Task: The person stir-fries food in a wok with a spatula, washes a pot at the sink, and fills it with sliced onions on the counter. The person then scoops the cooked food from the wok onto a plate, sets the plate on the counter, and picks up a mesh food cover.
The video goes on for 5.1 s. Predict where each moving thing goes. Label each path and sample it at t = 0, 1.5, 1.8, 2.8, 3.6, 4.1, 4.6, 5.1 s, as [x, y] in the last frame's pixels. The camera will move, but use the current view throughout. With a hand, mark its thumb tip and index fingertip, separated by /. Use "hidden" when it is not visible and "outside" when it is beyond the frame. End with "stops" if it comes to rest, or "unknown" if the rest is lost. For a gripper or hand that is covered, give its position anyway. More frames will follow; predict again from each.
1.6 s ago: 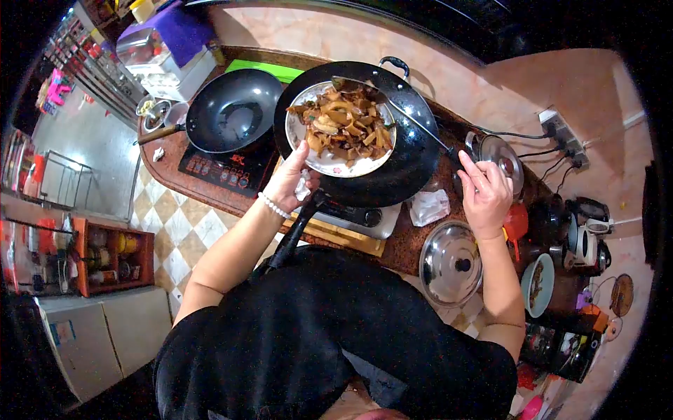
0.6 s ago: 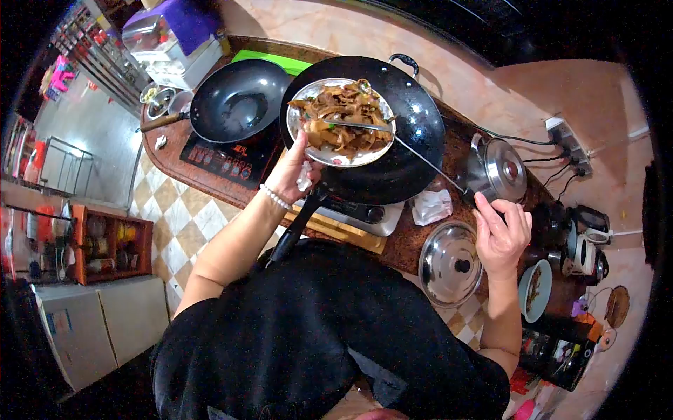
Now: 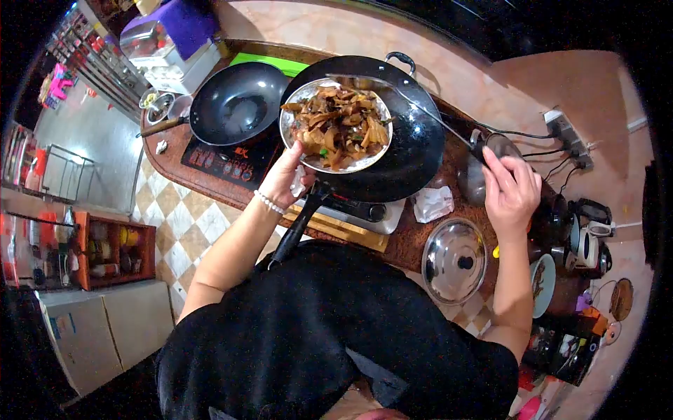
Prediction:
white plate of stir-fry: [335, 125] [297, 134] [260, 152] [287, 139] [333, 131] [305, 128] [247, 156] [236, 165]
metal spatula with black handle: [429, 115] [428, 113] [427, 175] [409, 113] [414, 135] [429, 120] [393, 119] [364, 94]
crumpled white tissue: [298, 183] [264, 195] [236, 215] [257, 200] [291, 185] [269, 186] [229, 219] [224, 227]
left hand: [293, 138]/[312, 140] [255, 158]/[273, 153] [215, 178]/[241, 167] [240, 157]/[268, 157] [286, 141]/[305, 146] [253, 143]/[280, 141] [203, 184]/[229, 171] [194, 194]/[220, 178]
right hand: [489, 170]/[489, 151] [479, 162]/[477, 147] [471, 182]/[468, 169] [455, 151]/[456, 132] [459, 192]/[452, 172] [469, 164]/[468, 147] [430, 124]/[427, 116] [404, 83]/[394, 86]

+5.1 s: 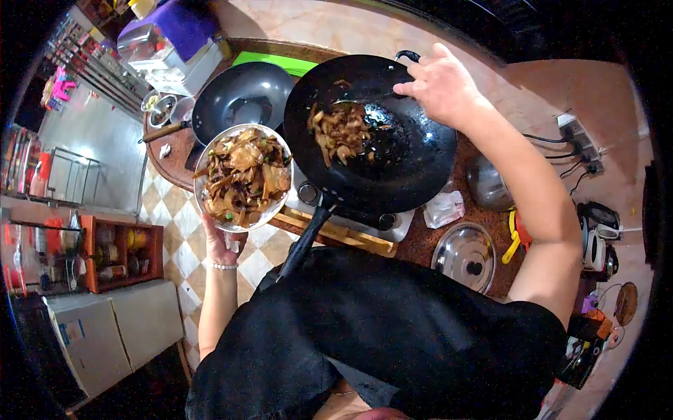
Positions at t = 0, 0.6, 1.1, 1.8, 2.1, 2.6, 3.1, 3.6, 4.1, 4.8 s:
white plate of stir-fry: [243, 177] [248, 171] [258, 167] [315, 137] [346, 130] [361, 133] [363, 132] [357, 133] [330, 134] [325, 161]
metal spatula with black handle: [379, 103] [390, 151] [375, 136] [449, 116] [437, 143] [440, 116] [439, 137] [437, 125] [445, 134] [426, 158]
crumpled white tissue: [232, 243] [233, 238] [237, 233] [278, 199] [302, 188] [314, 188] [316, 187] [310, 189] [290, 196] [273, 219]
left hand: [199, 211]/[226, 190] [199, 208]/[229, 187] [209, 197]/[237, 182] [264, 154]/[291, 158] [295, 139]/[318, 151] [311, 141]/[333, 147] [311, 141]/[334, 144] [310, 149]/[326, 148] [284, 158]/[304, 149] [269, 179]/[291, 171]
right hand: [422, 92]/[411, 94] [432, 162]/[428, 152] [410, 157]/[409, 145] [511, 164]/[505, 145] [492, 186]/[492, 161] [487, 185]/[492, 163] [493, 196]/[484, 177] [486, 191]/[483, 172] [478, 195]/[473, 168] [387, 165]/[371, 163]

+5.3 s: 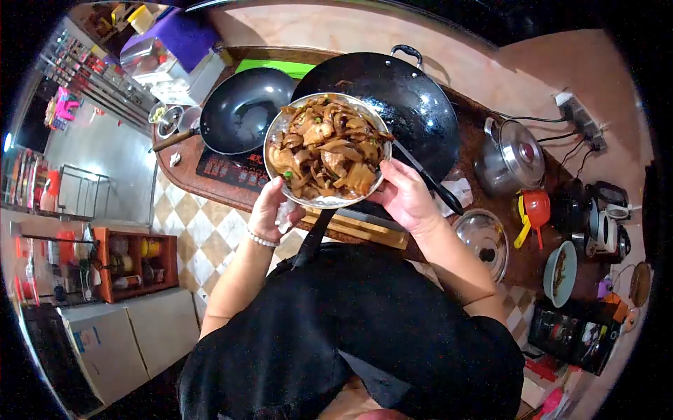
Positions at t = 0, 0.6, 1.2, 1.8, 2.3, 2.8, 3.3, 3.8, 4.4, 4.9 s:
white plate of stir-fry: [328, 150] [322, 152] [257, 172] [252, 193] [252, 193] [254, 182] [280, 149] [339, 113] [353, 112] [349, 116]
metal spatula with black handle: [410, 161] [411, 152] [433, 129] [387, 74] [411, 104] [369, 126] [394, 105] [402, 121] [428, 111] [416, 118]
crumpled white tissue: [284, 216] [274, 217] [236, 243] [239, 257] [242, 257] [243, 250] [256, 216] [305, 172] [311, 172] [307, 177]
left hand: [277, 179]/[299, 173] [277, 190]/[293, 180] [229, 214]/[240, 200] [233, 234]/[239, 220] [233, 233]/[242, 224] [233, 226]/[242, 214] [254, 191]/[263, 180] [311, 142]/[321, 133] [321, 142]/[327, 133] [317, 147]/[322, 137]
right hand: [386, 160]/[371, 155] [390, 170]/[383, 161] [472, 156]/[473, 152] [422, 72]/[425, 69] [452, 93]/[456, 93] [407, 139]/[403, 143] [444, 130]/[435, 127] [443, 188]/[443, 156] [466, 188]/[468, 156] [463, 188]/[461, 156]

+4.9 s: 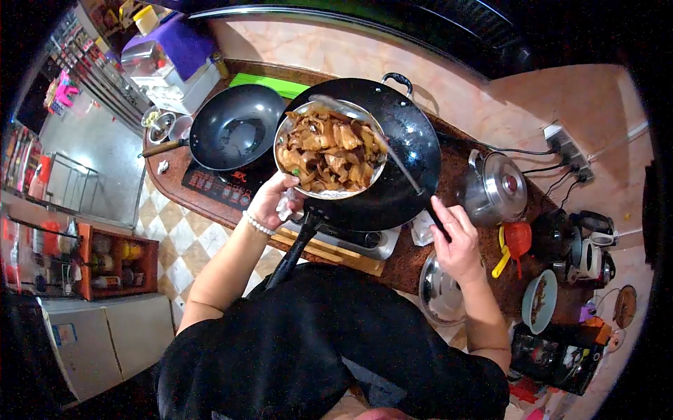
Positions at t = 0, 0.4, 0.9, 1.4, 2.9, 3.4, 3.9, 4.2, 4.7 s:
white plate of stir-fry: [330, 149] [326, 143] [317, 142] [306, 147] [241, 202] [244, 200] [246, 197] stops
metal spatula with black handle: [395, 157] [402, 161] [382, 167] [386, 156] [334, 134] [339, 145] [335, 154] [338, 144] [377, 147]
crumpled white tissue: [284, 207] [284, 206] [280, 205] [271, 211] [227, 257] [229, 254] [231, 251] stops
left hand: [296, 178]/[302, 168] [292, 173]/[302, 165] [288, 176]/[295, 166] [276, 185]/[284, 173] [222, 237]/[231, 229] [224, 236]/[231, 226] [227, 234]/[234, 224] [228, 232]/[234, 222] [227, 228]/[233, 220]
right hand: [436, 228]/[437, 199] [434, 237]/[438, 210] [410, 246]/[415, 220] [417, 227]/[422, 198] [378, 131]/[378, 125] [390, 164]/[380, 151] [394, 171]/[377, 157] [372, 149]/[373, 144] [409, 134]/[411, 130]

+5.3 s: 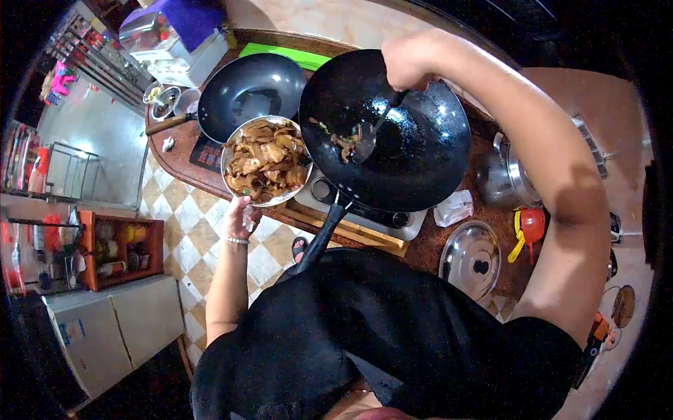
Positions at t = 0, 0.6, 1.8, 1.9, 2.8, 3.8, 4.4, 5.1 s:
white plate of stir-fry: [267, 161] [270, 159] [271, 169] [271, 168] [271, 163] [268, 162] [195, 196] outside
metal spatula with black handle: [381, 119] [353, 91] [397, 99] [394, 104] [322, 106] [389, 117] [406, 180] hidden
crumpled white tissue: [248, 218] [248, 216] [251, 226] [250, 223] [247, 216] [244, 216] [194, 256] outside
left hand: [246, 198]/[250, 188] [247, 197]/[251, 186] [250, 202]/[256, 193] [250, 203]/[257, 194] [249, 197]/[255, 180] [246, 193]/[253, 183] [183, 235]/[190, 224] outside
right hand: [408, 83]/[413, 86] [391, 55]/[385, 52] [439, 77]/[432, 74] [424, 83]/[425, 79] [370, 57]/[388, 52] [459, 142]/[452, 135] [422, 213]/[431, 199] [243, 414]/[238, 408]

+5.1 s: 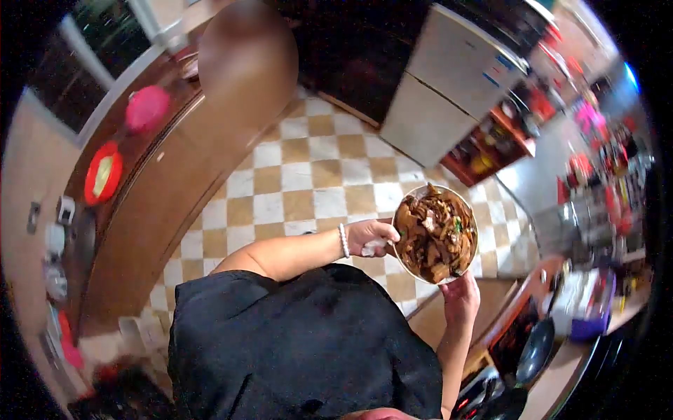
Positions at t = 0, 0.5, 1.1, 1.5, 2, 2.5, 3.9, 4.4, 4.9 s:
white plate of stir-fry: [435, 234] [257, 103] [213, 88] [216, 91] [222, 88] [221, 94] hidden hidden hidden
crumpled white tissue: [373, 247] [209, 145] [185, 133] [191, 141] [192, 134] [197, 141] outside outside hidden
left hand: [397, 238]/[410, 237] [221, 119]/[234, 112] [192, 110]/[193, 111] [196, 120]/[199, 114] [198, 121]/[201, 113] [197, 119]/[199, 115] outside/[144, 413] outside outside
right hand: [466, 272]/[460, 260] [304, 108]/[298, 110] [256, 75]/[250, 81] [258, 75]/[251, 76] [262, 85]/[259, 86] [259, 89]/[256, 85] outside outside outside

